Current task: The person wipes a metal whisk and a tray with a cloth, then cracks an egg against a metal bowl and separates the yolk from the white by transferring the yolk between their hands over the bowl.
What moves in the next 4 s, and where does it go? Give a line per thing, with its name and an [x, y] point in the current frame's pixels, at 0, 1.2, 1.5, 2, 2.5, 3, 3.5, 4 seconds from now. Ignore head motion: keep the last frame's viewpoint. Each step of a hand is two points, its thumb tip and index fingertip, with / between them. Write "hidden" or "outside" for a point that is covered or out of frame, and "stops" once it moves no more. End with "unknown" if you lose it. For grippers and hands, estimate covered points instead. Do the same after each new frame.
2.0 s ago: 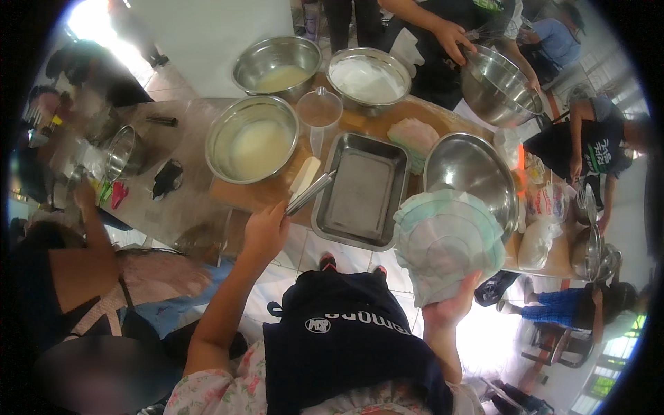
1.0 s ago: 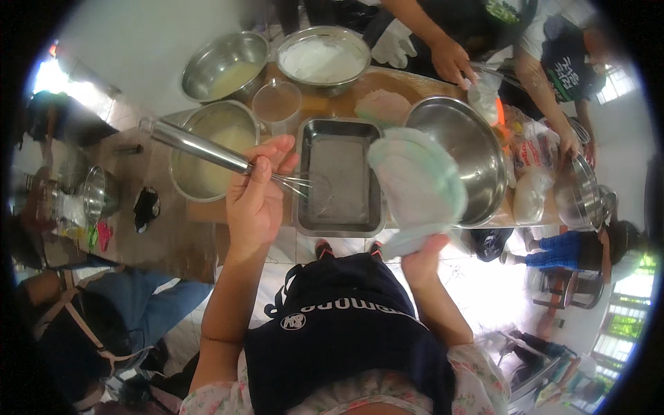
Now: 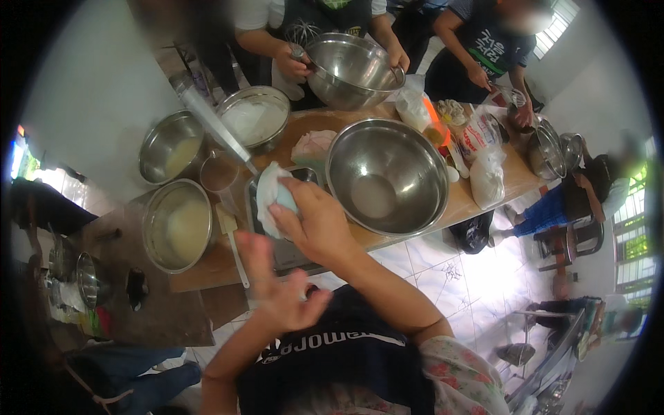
metal whisk: [237, 151] [306, 229] [319, 235] [300, 283] [342, 292] [464, 277] [410, 260] [427, 257]
mint green and white cloth: [276, 197] [296, 235] [327, 199] [333, 279] [400, 271] [492, 261] [515, 213] [444, 232]
left hand: [316, 290]/[295, 270] [308, 278]/[304, 262] [317, 287]/[311, 281] [266, 295]/[266, 290] [312, 310]/[305, 303] [444, 303]/[435, 297] [413, 292]/[406, 286] [430, 282]/[420, 277]
right hand: [278, 209]/[287, 182] [339, 213]/[323, 198] [356, 170]/[340, 162] [335, 293]/[325, 269] [400, 276]/[393, 262] [503, 264]/[509, 231] [537, 215]/[515, 199] [484, 226]/[458, 206]

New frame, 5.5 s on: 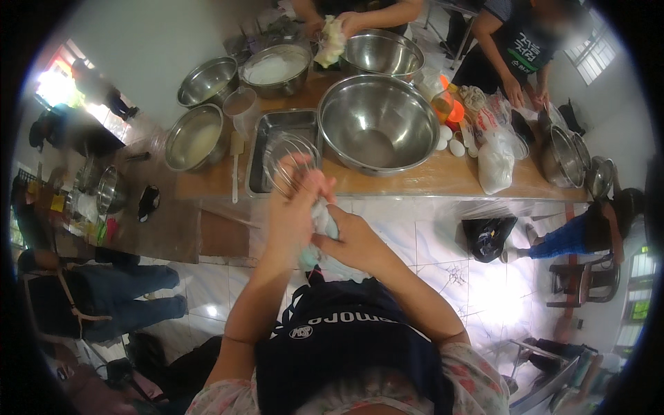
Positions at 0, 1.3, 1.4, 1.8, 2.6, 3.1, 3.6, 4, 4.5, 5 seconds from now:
metal whisk: [301, 187] [247, 141] [247, 143] [275, 135] [230, 178] [236, 166] [232, 167] [221, 173] stops
mint green and white cloth: [321, 228] [282, 229] [286, 229] [320, 178] [353, 154] [370, 188] [375, 228] [359, 231] [357, 234] [365, 240]
left hand: [308, 170]/[306, 160] [280, 162]/[287, 152] [283, 168]/[287, 165] [260, 184]/[260, 180] [219, 201]/[214, 196] [225, 181]/[218, 173] [220, 189]/[209, 177] [244, 188]/[237, 176] [261, 170]/[256, 166] [253, 169]/[251, 162]
right hand: [315, 243]/[320, 217] [282, 210]/[287, 204] [288, 206]/[287, 205] [341, 174]/[334, 164] [395, 143]/[385, 128] [404, 187]/[398, 175] [399, 225]/[390, 217] [387, 225]/[374, 221] [379, 224]/[369, 222] [390, 232]/[377, 229]

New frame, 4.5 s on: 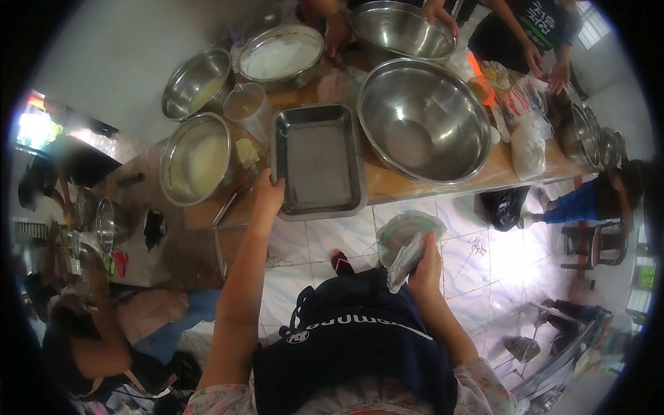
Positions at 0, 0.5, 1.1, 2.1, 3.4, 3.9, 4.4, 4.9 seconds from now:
mint green and white cloth: [409, 245] [416, 248] [405, 251] [497, 177] [479, 215] [432, 218] [483, 221] [418, 248]
rectangular metal tray: [319, 162] [311, 161] [297, 165] [314, 163] stops
left hand: [281, 181]/[274, 176] [274, 184]/[269, 177] [260, 192]/[256, 183] [540, 217]/[548, 193] [485, 198]/[491, 197] [486, 256]/[495, 230] [324, 241]/[298, 241] [295, 205]/[295, 206]
right hand: [433, 234]/[418, 229] [442, 238]/[425, 234] [432, 239]/[416, 236] [509, 199]/[496, 193] [484, 220]/[475, 216] [456, 210]/[437, 211] [504, 196]/[480, 198] [443, 225]/[419, 231]

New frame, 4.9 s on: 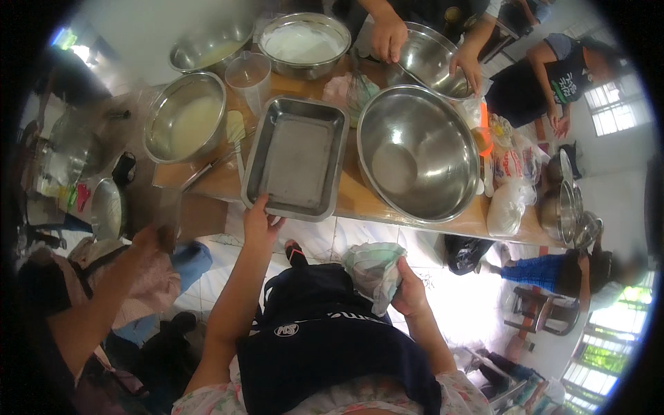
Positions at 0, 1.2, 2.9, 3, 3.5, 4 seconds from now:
mint green and white cloth: [373, 272] [373, 255] [454, 229] stops
rectangular metal tray: [297, 159] [267, 179] [218, 223] [212, 225] stops
pink, yellow and green cloth: [350, 94] [350, 94] [351, 97] [343, 98] [335, 101] [257, 156]
left hand: [266, 194]/[265, 194] [227, 239]/[218, 226] [191, 286]/[188, 273] [189, 286]/[186, 272] [194, 282]/[190, 264] [190, 259]/[189, 244]
right hand: [403, 257]/[379, 256] [398, 240]/[374, 244] [325, 112]/[335, 110] [330, 119]/[339, 119] [340, 112]/[344, 115] [291, 146]/[293, 146]

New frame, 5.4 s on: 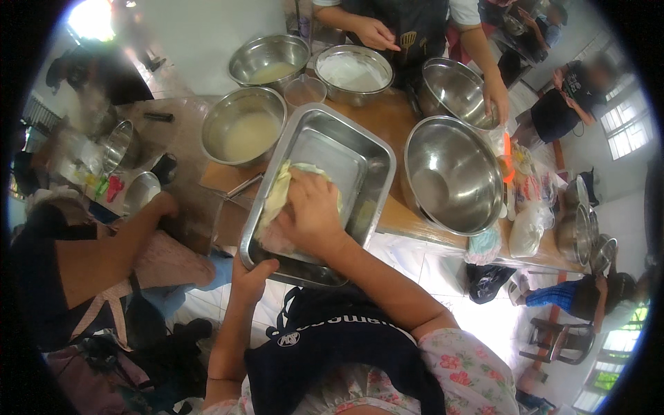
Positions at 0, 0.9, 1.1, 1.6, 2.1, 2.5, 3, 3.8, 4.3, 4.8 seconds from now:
rectangular metal tray: [319, 194] [309, 201] [308, 199] [312, 193] [299, 195] [296, 209] [294, 216] [307, 211] [321, 188] [331, 193]
pink, yellow and green cloth: [294, 204] [292, 242] [315, 244] [295, 236] [317, 235] [367, 203] [359, 208] [314, 199] [309, 203] [302, 262]
left hand: [273, 266]/[263, 230] [221, 237]/[234, 223] [224, 240]/[231, 227] [228, 229]/[236, 217] [219, 242]/[223, 232] [224, 248]/[229, 233] [224, 253]/[224, 240] [241, 246]/[240, 233] [240, 226]/[250, 212] [245, 219]/[259, 211]
right hand: [284, 213]/[285, 188] [288, 270]/[282, 261] [307, 276]/[304, 264] [277, 252]/[278, 243] [306, 266]/[302, 255] [336, 211]/[341, 201] [338, 207]/[341, 199] [297, 195]/[300, 185] [305, 201]/[308, 191] [287, 234]/[294, 198]

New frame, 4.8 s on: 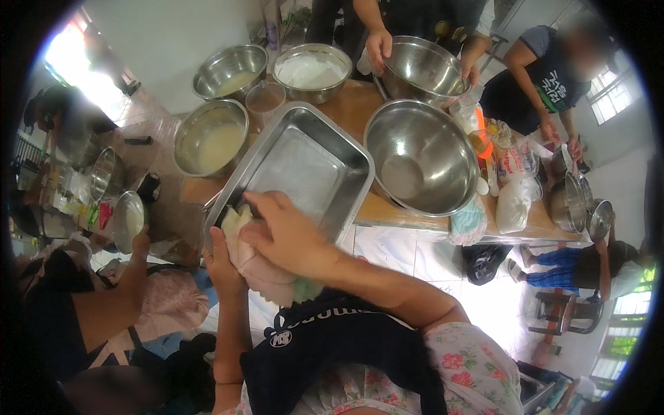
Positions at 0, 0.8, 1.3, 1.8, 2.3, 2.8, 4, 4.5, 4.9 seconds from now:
rectangular metal tray: [290, 192] [240, 215] [206, 150] [250, 172] [249, 189] [278, 224] [320, 172] stops
pink, yellow and green cloth: [265, 261] [310, 240] [241, 249] [283, 261] [275, 246] [311, 277] [340, 218] [338, 221] [374, 235]
left hand: [212, 227]/[225, 218] [132, 211]/[144, 186] [195, 211]/[200, 204] [216, 217]/[219, 204] [206, 223]/[206, 215] [256, 221]/[244, 203] [293, 208]/[279, 182] [287, 196]/[275, 181] [293, 204]/[280, 184]
right hand: [246, 236]/[251, 201] [321, 236]/[305, 225] [249, 277]/[234, 240] [300, 268]/[292, 252] [277, 261]/[269, 250] [304, 286]/[303, 279] [338, 224]/[337, 215] [338, 227]/[336, 215] [374, 236]/[373, 229]

